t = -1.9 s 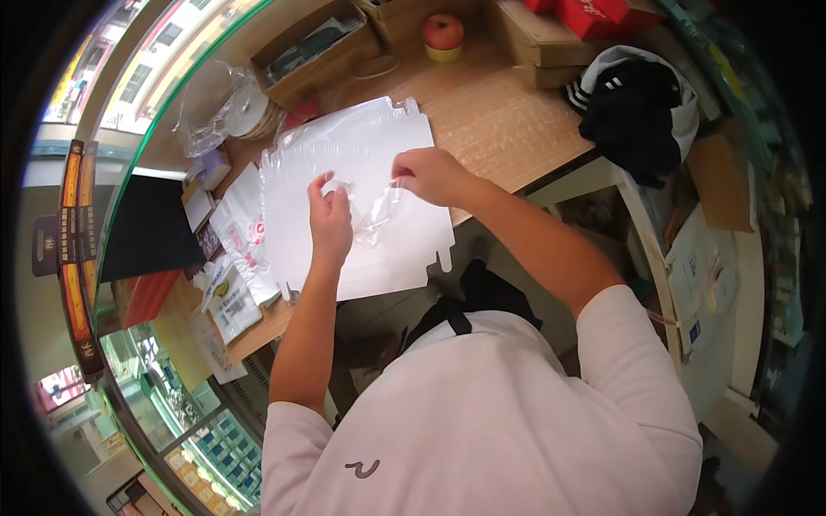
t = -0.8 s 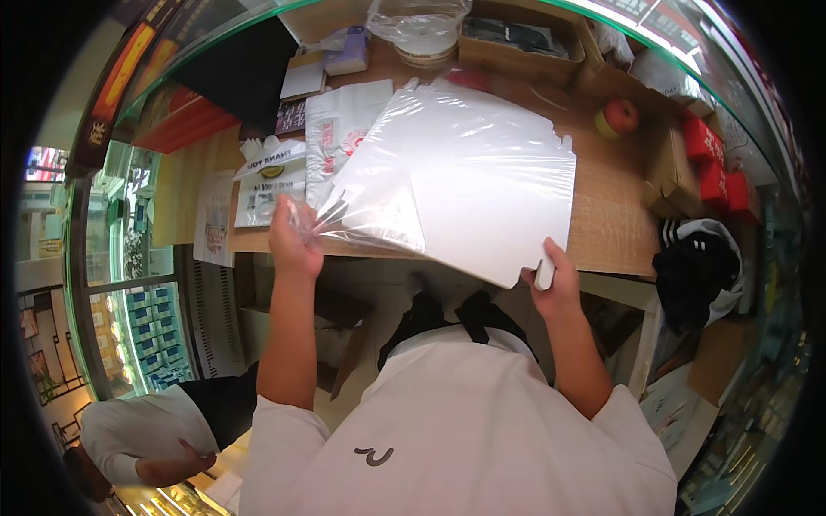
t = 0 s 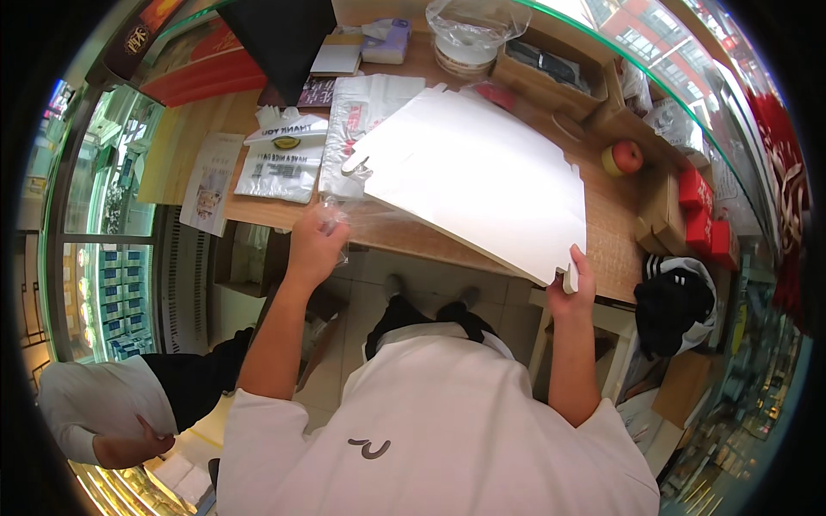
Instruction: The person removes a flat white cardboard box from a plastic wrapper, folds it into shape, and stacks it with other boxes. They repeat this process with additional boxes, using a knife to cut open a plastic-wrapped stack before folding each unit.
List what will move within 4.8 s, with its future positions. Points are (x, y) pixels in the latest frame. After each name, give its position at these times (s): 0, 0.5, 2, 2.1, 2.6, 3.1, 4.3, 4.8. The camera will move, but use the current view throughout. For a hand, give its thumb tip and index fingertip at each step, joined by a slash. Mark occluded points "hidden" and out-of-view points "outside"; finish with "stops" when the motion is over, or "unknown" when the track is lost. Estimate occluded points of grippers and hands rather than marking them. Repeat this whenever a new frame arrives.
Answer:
stack of flat white cardboard box blanks: (475, 178) (483, 191) (475, 189) (478, 190) (477, 188) (485, 171) (498, 186) (500, 197)
clear plastic wrapper: (348, 217) (382, 222) (383, 253) (387, 254) (391, 258) (401, 223) (406, 246) (401, 205)
left hand: (342, 223)/(340, 219) (371, 223)/(365, 206) (356, 237)/(363, 237) (363, 234)/(367, 236) (367, 238)/(375, 228) (383, 201)/(387, 199) (399, 207)/(401, 215) (381, 166)/(388, 170)
right hand: (574, 246)/(569, 240) (561, 258)/(557, 251) (545, 263)/(541, 260) (547, 265)/(545, 262) (460, 270)/(456, 229) (513, 247)/(492, 206) (542, 280)/(517, 242) (557, 284)/(534, 254)

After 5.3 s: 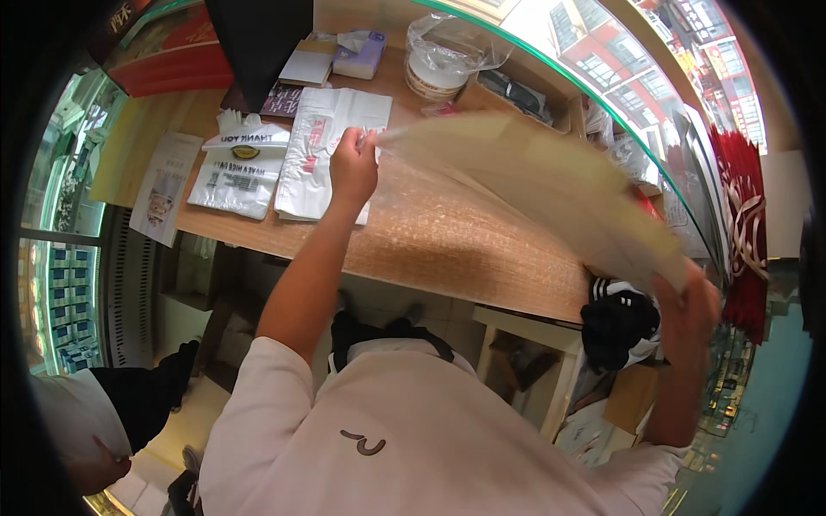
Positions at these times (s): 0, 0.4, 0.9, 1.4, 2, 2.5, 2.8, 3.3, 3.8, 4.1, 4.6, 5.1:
stack of flat white cardboard box blanks: (542, 187) (583, 220) (601, 254) (623, 291) (669, 331) (657, 348) (647, 350) (619, 327) (587, 323) (572, 327) (581, 306) (531, 226)
clear plastic wrapper: (394, 174) (393, 196) (435, 251) (467, 251) (529, 290) (572, 321) (557, 311) (508, 279) (493, 238) (472, 219) (435, 214) (415, 177)
left hand: (374, 135)/(368, 143) (374, 149)/(372, 157) (408, 265)/(416, 255) (473, 295)/(475, 291) (510, 315)/(514, 304) (591, 367)/(576, 351) (567, 360)/(562, 349) (516, 334)/(511, 319) (530, 279)/(498, 226) (498, 222)/(449, 156) (437, 187)/(430, 188) (413, 118)/(401, 127)
right hand: (662, 276)/(665, 252) (710, 329)/(719, 305) (724, 362)/(732, 331) (735, 395)/(745, 367) (742, 433)/(750, 413) (715, 444)/(725, 424) (710, 437)/(720, 416) (676, 417)/(687, 399) (627, 419)/(639, 401) (620, 416)/(632, 402) (646, 411)/(660, 393) (604, 318)/(615, 301)

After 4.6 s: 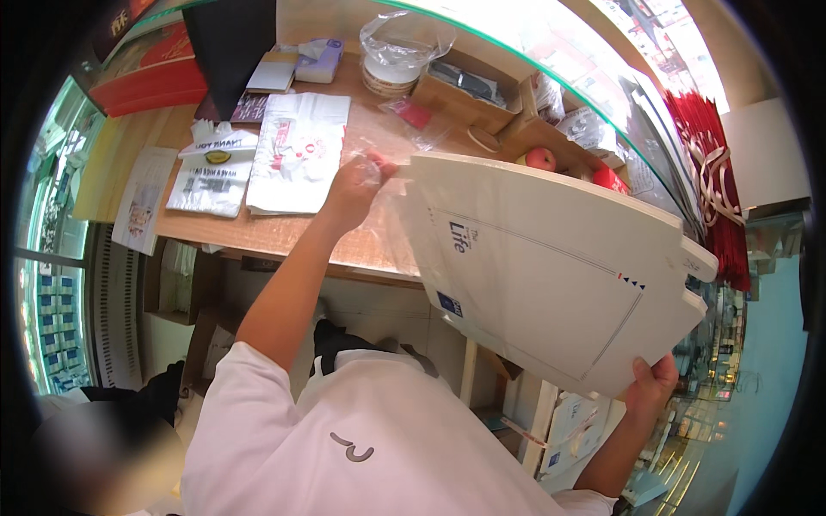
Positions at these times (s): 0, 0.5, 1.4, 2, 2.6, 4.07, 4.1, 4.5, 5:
stack of flat white cardboard box blanks: (549, 264) (489, 198) (494, 198) (473, 191) (465, 196) (555, 176) (556, 178) (518, 185) (450, 256)
clear plastic wrapper: (391, 187) (360, 138) (404, 168) (346, 174) (322, 191) (307, 246) (311, 246) (344, 260) (326, 313)
left hand: (389, 161)/(384, 165) (353, 87)/(346, 99) (386, 131)/(365, 128) (320, 146)/(299, 148) (269, 177)/(258, 183) (265, 264)/(265, 270) (274, 263)/(272, 271) (297, 264)/(303, 248) (323, 252)/(330, 278)
right hand: (637, 359)/(648, 340) (576, 277)/(585, 259) (556, 202)/(576, 168) (556, 210)/(582, 197) (558, 207)/(591, 200) (617, 196)/(631, 196) (619, 197)/(633, 196) (582, 241)/(590, 237) (465, 330)/(466, 325)

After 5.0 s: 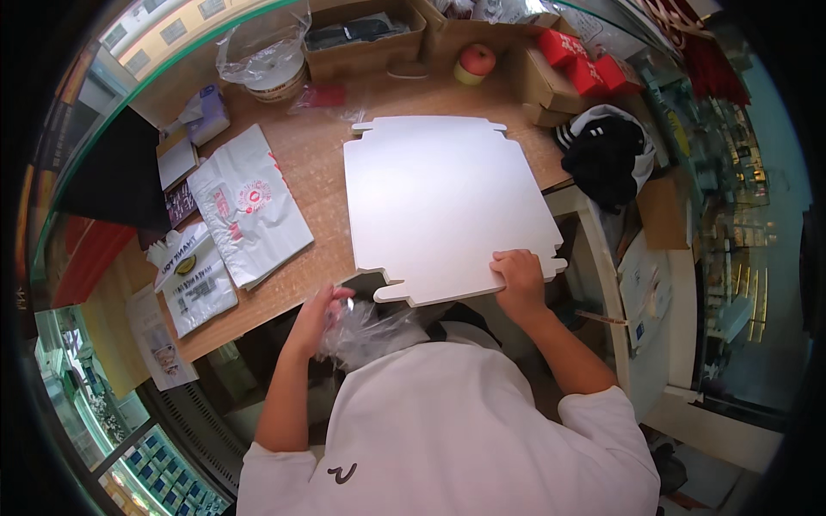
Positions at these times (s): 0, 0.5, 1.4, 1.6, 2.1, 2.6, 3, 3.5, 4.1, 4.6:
stack of flat white cardboard box blanks: (445, 206) (427, 212) (390, 175) (391, 176) (400, 165) stops
clear plastic wrapper: (366, 332) (384, 330) (369, 312) (366, 330) (481, 233) (588, 236) (612, 225) (616, 231) (604, 207) (573, 265)
left hand: (328, 283)/(350, 298) (359, 273)/(366, 278) (334, 273)/(338, 283) (307, 298)/(311, 312) (481, 242)/(476, 233) (588, 288)/(594, 245) (613, 234)/(601, 206) (613, 216)/(604, 209) (609, 184)/(610, 191) (571, 255)/(560, 231)
right hand: (499, 271)/(497, 268) (504, 273)/(516, 245) (476, 156)/(475, 160) (476, 160)/(486, 155) (497, 243)/(475, 205) (589, 235)/(583, 228) (623, 222)/(615, 217) (625, 237)/(627, 225) (590, 253)/(582, 227) (578, 255)/(576, 240)

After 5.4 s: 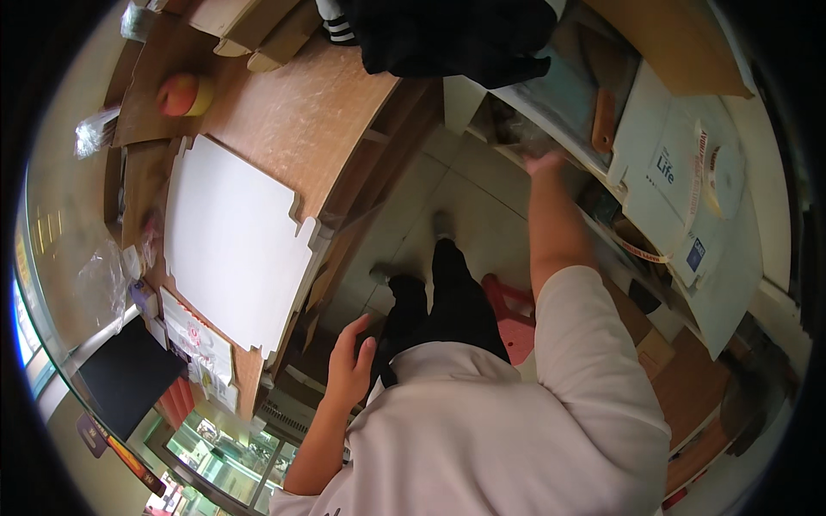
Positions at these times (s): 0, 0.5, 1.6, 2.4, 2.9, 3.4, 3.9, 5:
small clear bag with red contents: (151, 232) (151, 232) (151, 232) (184, 369) (209, 387) stops
left hand: (371, 342)/(366, 318) (364, 347)/(367, 338) (190, 282)/(175, 277) (184, 379)/(182, 374) (225, 367)/(212, 369) (241, 333)/(223, 322) (243, 337)/(224, 327) (241, 310)/(234, 306)
right hand: (560, 142)/(548, 142) (470, 202)/(470, 197) (348, 174)/(365, 156) (363, 172)/(363, 160) (359, 161)/(366, 152) (303, 159)/(306, 145) (193, 156)/(197, 149) (288, 157)/(289, 135)

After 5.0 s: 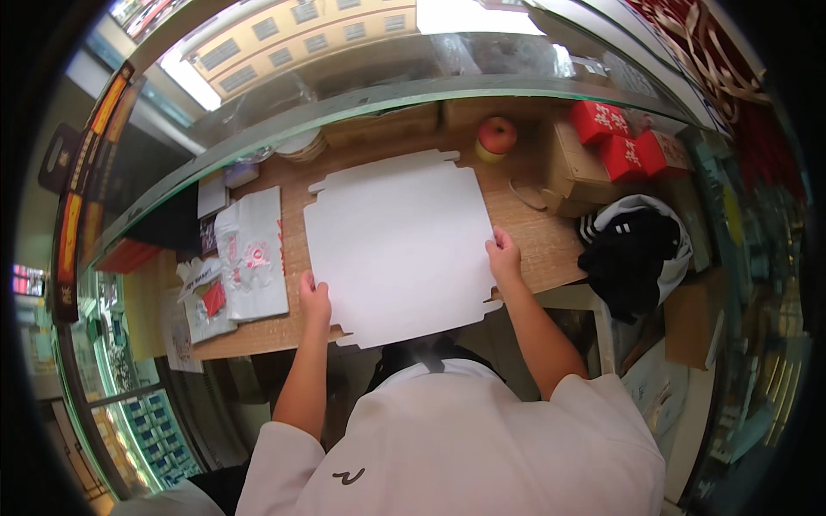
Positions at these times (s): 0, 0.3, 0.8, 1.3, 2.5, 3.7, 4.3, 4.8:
stack of flat white cardboard box blanks: (400, 245) (385, 240) (381, 241) (380, 238) (376, 235) stops
left hand: (322, 282)/(310, 270) (307, 270)/(300, 262) (376, 335)/(369, 302) (367, 311)/(364, 304) (373, 317)/(373, 312) (397, 288)/(389, 292) (367, 299)/(360, 308) (357, 297)/(350, 289)
right hand: (485, 243)/(491, 229) (467, 236)/(471, 222) (448, 319)/(436, 289) (444, 297)/(443, 287) (408, 310)/(402, 302) (403, 288)/(408, 283) (421, 279)/(432, 285) (477, 247)/(470, 254)

